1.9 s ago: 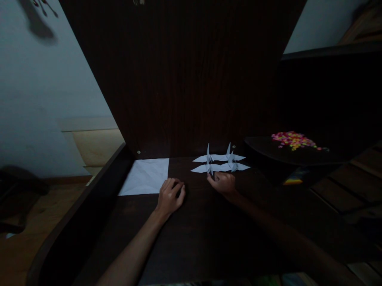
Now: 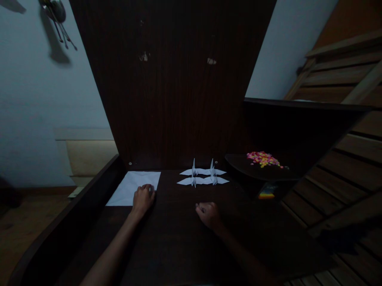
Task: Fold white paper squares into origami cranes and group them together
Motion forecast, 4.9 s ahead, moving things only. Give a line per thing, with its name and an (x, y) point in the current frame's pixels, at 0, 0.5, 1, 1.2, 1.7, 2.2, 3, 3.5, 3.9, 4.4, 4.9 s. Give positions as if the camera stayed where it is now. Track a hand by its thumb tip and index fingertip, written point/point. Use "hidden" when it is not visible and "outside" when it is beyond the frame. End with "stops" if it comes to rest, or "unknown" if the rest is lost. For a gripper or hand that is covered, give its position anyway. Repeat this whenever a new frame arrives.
white paper square: (135, 188) (139, 190) (140, 189) (140, 190) (140, 190) (140, 190) (150, 195) (147, 212) (147, 214) (168, 209) (174, 195)
left hand: (154, 191)/(152, 189) (157, 197)/(155, 194) (156, 198)/(155, 193) (156, 198)/(155, 193) (156, 198)/(155, 193) (157, 198)/(154, 193) (167, 205)/(166, 201) (171, 214)/(168, 205) (173, 223)/(169, 206) (148, 193)/(137, 183) (161, 197)/(161, 193)
right hand: (197, 203)/(202, 216) (195, 198)/(199, 205) (193, 184)/(198, 184) (193, 182)/(196, 184) (196, 181)/(196, 184) (195, 183)/(199, 181) (177, 203)/(176, 196) (172, 201)/(176, 190) (166, 202)/(167, 199) (187, 194)/(186, 195) (192, 192)/(192, 187)

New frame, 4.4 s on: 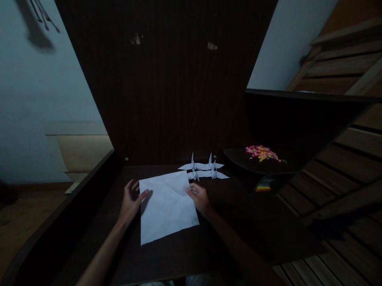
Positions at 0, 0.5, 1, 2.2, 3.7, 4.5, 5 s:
white paper square: (167, 205) (173, 192) (175, 192) (178, 202) (177, 215) (168, 202) (168, 188)
left hand: (146, 189)/(135, 179) (160, 193)/(159, 189) (160, 194)/(162, 190) (168, 206)/(172, 192) (172, 211)/(171, 216) (165, 200)/(166, 205) (164, 192)/(167, 193)
right hand: (185, 189)/(185, 190) (191, 188)/(191, 182) (189, 190)/(188, 189) (185, 196)/(183, 188) (170, 199)/(172, 198) (181, 193)/(186, 198) (180, 186)/(179, 189)

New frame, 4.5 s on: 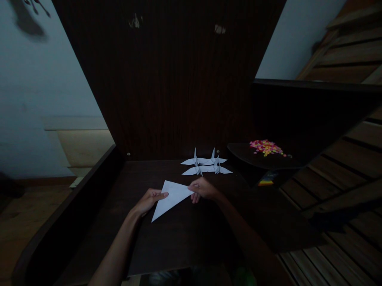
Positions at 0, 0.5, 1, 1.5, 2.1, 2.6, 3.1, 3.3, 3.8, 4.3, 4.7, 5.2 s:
white paper square: (171, 196) (171, 183) (175, 191) (181, 192) (179, 194) (174, 185) (176, 190) (176, 191) (178, 193) (182, 191) (181, 190) (179, 193)
left hand: (169, 194)/(169, 200) (167, 187)/(170, 187) (170, 189)/(170, 187) (164, 187)/(169, 187) (170, 190)/(169, 194) (166, 188)/(166, 193) (178, 197)/(179, 202) (179, 199)/(179, 205) (180, 200)/(181, 210) (182, 206)/(181, 211) stops
right hand: (184, 187)/(189, 193) (184, 181)/(182, 184) (180, 189)/(178, 187) (186, 186)/(185, 185) (187, 187)/(182, 184) (184, 187)/(187, 181) (178, 191)/(178, 192) (176, 191)/(177, 201) (190, 180)/(182, 186) (195, 177)/(185, 183) (189, 180)/(183, 185) (187, 182)/(176, 188)

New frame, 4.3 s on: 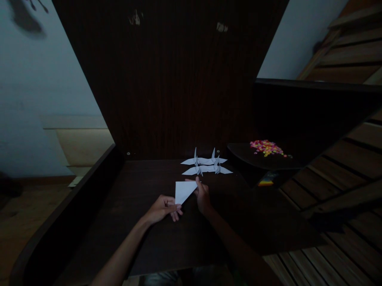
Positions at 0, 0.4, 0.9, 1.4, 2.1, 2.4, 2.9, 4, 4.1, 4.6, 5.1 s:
white paper square: (183, 191) (182, 191) (179, 193) (181, 193) (176, 202) (175, 201) (176, 196) (179, 183) (180, 182) (174, 183) (168, 180)
left hand: (182, 207)/(181, 211) (181, 207)/(179, 211) (181, 207)/(181, 209) (182, 211)/(183, 202) (174, 191)/(175, 199) (172, 190)/(172, 200) (180, 200)/(181, 202) (175, 194)/(171, 183) (175, 193)/(172, 183) (171, 191)/(173, 188) (169, 189)/(166, 192)
right hand: (196, 177)/(185, 183) (189, 180)/(183, 185) (187, 182)/(177, 189) (193, 179)/(183, 179) (184, 183)/(175, 191) (178, 190)/(177, 198) (188, 182)/(182, 193) (181, 188)/(180, 189) (181, 188)/(181, 189) (184, 185)/(185, 190) (186, 182)/(188, 181)

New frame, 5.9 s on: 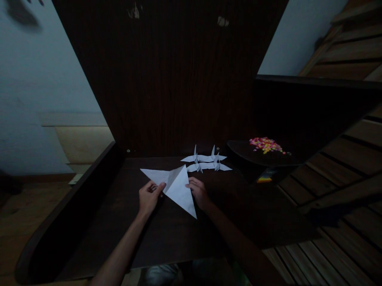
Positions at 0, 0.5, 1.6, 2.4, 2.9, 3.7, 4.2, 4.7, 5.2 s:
white paper square: (175, 185) (172, 184) (176, 183) (178, 183) (178, 186) (168, 174) (166, 180) (171, 180) (171, 181)
left hand: (165, 184)/(160, 189) (158, 179)/(154, 187) (164, 184)/(160, 177) (159, 187)/(161, 181) (160, 184)/(158, 187) (152, 179)/(151, 177) (145, 177)/(149, 167) (152, 178)/(152, 174) (160, 185)/(155, 177)
right hand: (186, 185)/(185, 183) (184, 183)/(184, 186) (190, 180)/(192, 181) (202, 171)/(204, 173) (200, 171)/(202, 174) (199, 175)/(196, 173) (188, 184)/(187, 179) (190, 179)/(199, 175) (185, 184)/(191, 177)

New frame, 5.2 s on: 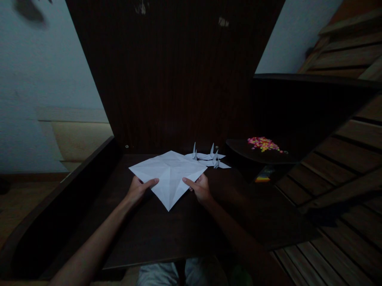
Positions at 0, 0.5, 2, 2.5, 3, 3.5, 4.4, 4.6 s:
white paper square: (169, 176) (172, 176) (175, 181) (175, 181) (175, 180) (175, 179) (174, 180) (176, 182)
left hand: (158, 179)/(154, 172) (163, 181)/(158, 171) (161, 179)/(157, 174) (161, 177)/(158, 174) (160, 177)/(157, 177) (160, 176)/(159, 172) (163, 181)/(157, 173) (167, 184)/(162, 177)
right hand: (184, 179)/(189, 173) (186, 178)/(189, 176) (188, 185)/(191, 176) (192, 180)/(191, 176) (187, 187)/(190, 177) (190, 181)/(192, 174) (188, 183)/(189, 177) (186, 186)/(188, 183)

